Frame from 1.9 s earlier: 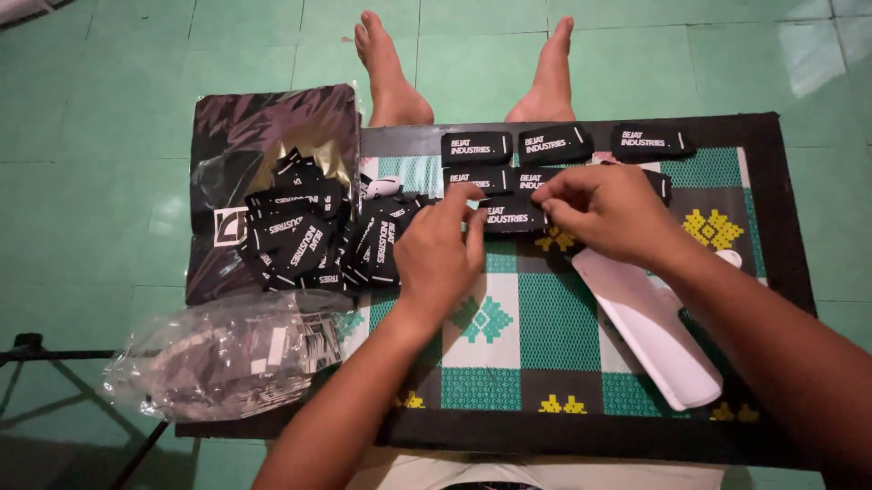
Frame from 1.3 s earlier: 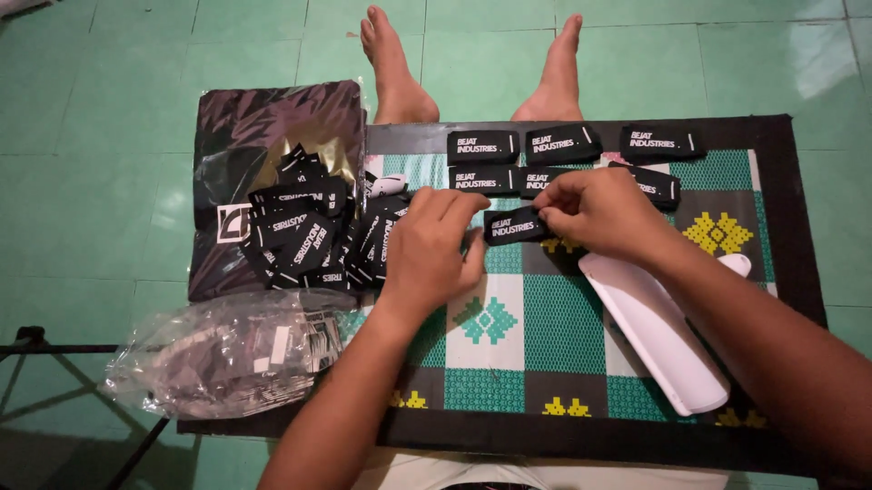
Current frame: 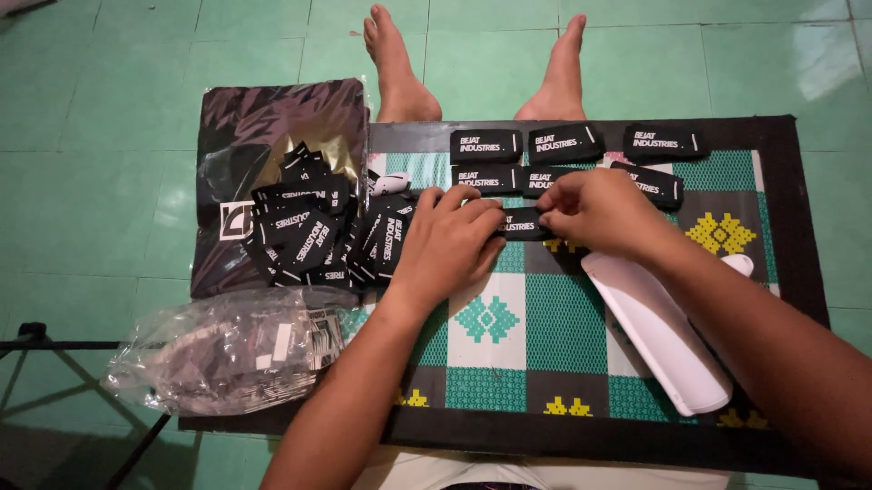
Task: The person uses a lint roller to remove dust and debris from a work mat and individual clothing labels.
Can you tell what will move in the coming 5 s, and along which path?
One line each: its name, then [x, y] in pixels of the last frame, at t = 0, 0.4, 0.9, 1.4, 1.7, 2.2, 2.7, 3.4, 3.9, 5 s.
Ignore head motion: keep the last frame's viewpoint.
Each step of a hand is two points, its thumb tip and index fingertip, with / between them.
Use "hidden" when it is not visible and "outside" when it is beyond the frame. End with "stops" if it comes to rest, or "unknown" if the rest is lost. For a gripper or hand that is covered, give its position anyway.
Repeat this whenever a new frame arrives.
black clothing label: [519, 225] [519, 224] [518, 224] [517, 226] [517, 228] [520, 228] [517, 230] [533, 236] [532, 237] [511, 251]
left hand: [501, 239]/[498, 222] [501, 237]/[499, 220] [500, 238]/[495, 222] [503, 232]/[495, 224] [497, 230]/[491, 222] [498, 229]/[493, 223] [493, 237]/[493, 222] [537, 233]/[530, 226] [537, 234]/[527, 224] [519, 263]/[508, 225]
right hand: [545, 223]/[543, 213] [547, 226]/[545, 213] [547, 226]/[544, 213] [552, 228]/[552, 215] [557, 226]/[557, 210] [565, 226]/[558, 211] [565, 229]/[559, 211] [570, 224]/[563, 211] [562, 223]/[553, 208] [545, 236]/[545, 218]

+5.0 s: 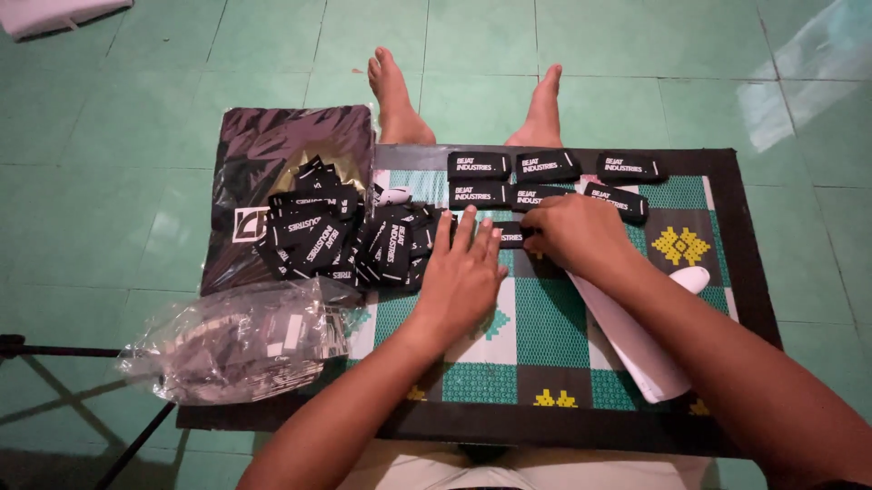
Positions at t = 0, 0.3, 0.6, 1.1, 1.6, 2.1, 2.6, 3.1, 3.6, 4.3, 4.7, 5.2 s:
black clothing label: [508, 235] [507, 236] [508, 235] [511, 242] [500, 255] [482, 276] [498, 305] stops
black clothing label: hidden hidden hidden hidden hidden hidden [418, 245] [428, 263] [483, 357] [477, 346] [478, 343] [498, 345]
black clothing label: hidden hidden hidden hidden hidden hidden hidden hidden hidden [402, 239] [447, 242] [480, 348]
left hand: [509, 265]/[499, 233] [517, 278]/[496, 231] [514, 280]/[496, 232] [518, 286]/[493, 236] [501, 264]/[485, 226] [454, 328]/[441, 286] [439, 346]/[437, 330] [425, 356]/[424, 342] [437, 361]/[430, 345] [446, 371]/[440, 364] [447, 370]/[441, 361] [443, 363]/[435, 351]
right hand: [531, 245]/[530, 229] [542, 240]/[537, 226] [543, 244]/[538, 227] [543, 247]/[540, 231] [537, 238]/[529, 222] [516, 244]/[518, 212] [414, 246]/[428, 230] [432, 247]/[438, 240] [463, 290]/[462, 288] [410, 226]/[413, 221] [446, 219]/[434, 216] [463, 325]/[452, 303]

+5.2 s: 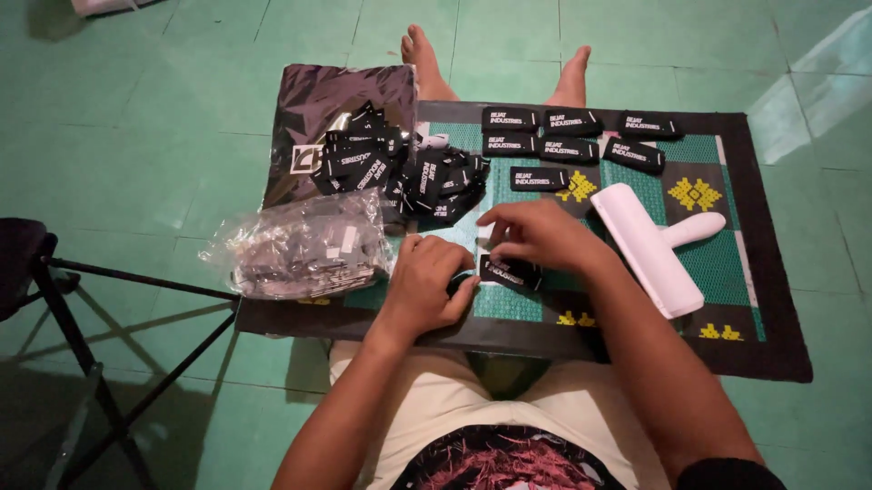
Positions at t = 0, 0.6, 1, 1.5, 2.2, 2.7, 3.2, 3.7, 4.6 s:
left hand: [478, 277]/[470, 268] [505, 280]/[495, 245] [491, 275]/[499, 263] [492, 278]/[497, 260] [491, 272]/[495, 255] [489, 277]/[500, 257] [497, 277]/[498, 258] [497, 277]/[498, 256] [491, 267]/[496, 259]
right hand: [493, 253]/[484, 232] [524, 290]/[531, 267] [526, 273]/[530, 257] [533, 277]/[535, 242] [538, 266]/[537, 253] [532, 274]/[535, 267] [534, 275]/[539, 265] [536, 277]/[542, 269] [535, 274]/[534, 249]

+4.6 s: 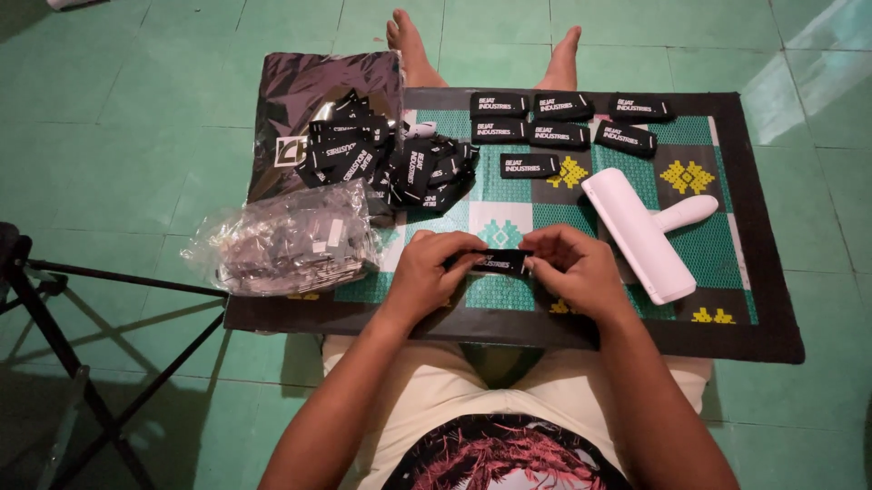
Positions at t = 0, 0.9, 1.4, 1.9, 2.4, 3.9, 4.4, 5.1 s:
left hand: [481, 257]/[486, 248] [477, 253]/[482, 245] [476, 254]/[480, 242] [473, 254]/[479, 244] [474, 250]/[474, 235] [492, 280]/[498, 261] [481, 282]/[488, 263] [478, 286]/[481, 267]

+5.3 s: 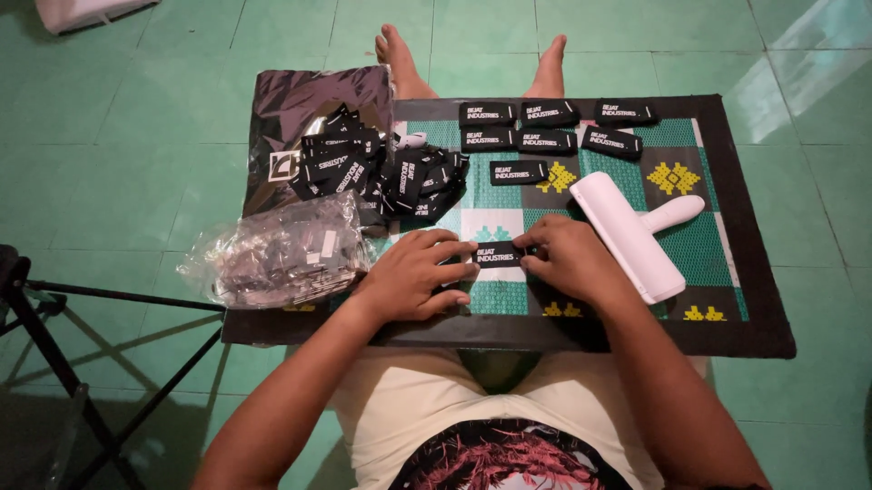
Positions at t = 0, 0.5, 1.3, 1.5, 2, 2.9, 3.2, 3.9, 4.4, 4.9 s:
left hand: [471, 302]/[475, 273] [477, 290]/[466, 272] [481, 294]/[465, 275] [481, 295]/[467, 276] [479, 293]/[464, 277] [480, 259]/[470, 254] [482, 256]/[471, 254] [479, 257]/[471, 259] [466, 324]/[476, 262] [465, 316]/[479, 261]
right hand: [524, 260]/[516, 242] [531, 262]/[524, 241] [517, 250]/[523, 247] [518, 253]/[519, 231] [502, 254]/[506, 254] [505, 257]/[503, 244] [505, 257]/[504, 244] [505, 255]/[504, 241] [509, 266]/[506, 247] [606, 223]/[608, 179]

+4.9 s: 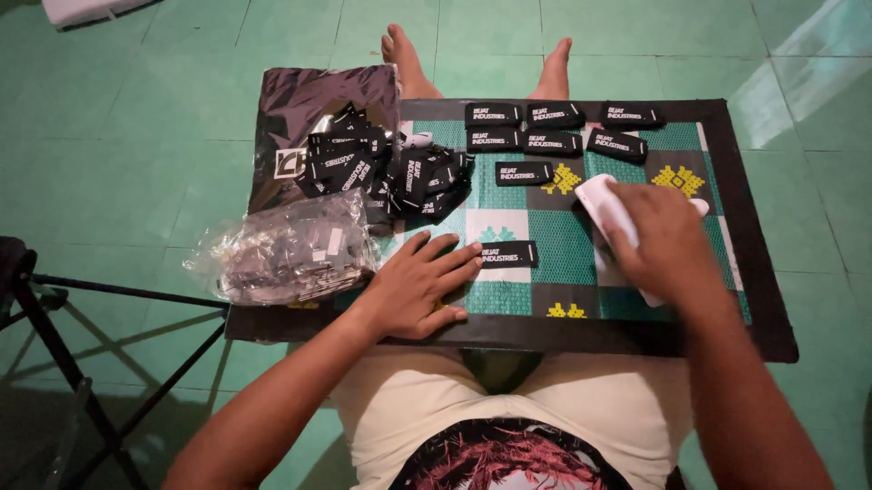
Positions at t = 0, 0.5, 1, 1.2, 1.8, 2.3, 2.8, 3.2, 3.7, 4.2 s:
black clothing label: [507, 255] [507, 255] [484, 256] [484, 256] [497, 256] [508, 255] [486, 258] [491, 257] [500, 255] [506, 255]
white lint roller: [625, 235] [622, 250] [524, 271] [524, 271] [545, 273] [576, 273] [528, 267] [535, 270] [549, 271] [584, 264]
right hand: [610, 224]/[611, 181] [611, 228]/[614, 182] [502, 250]/[507, 214] [502, 252]/[503, 218] [523, 254]/[525, 220] [557, 251]/[561, 217] [504, 246]/[509, 212] [513, 251]/[515, 216] [529, 250]/[531, 217] [567, 241]/[575, 204]

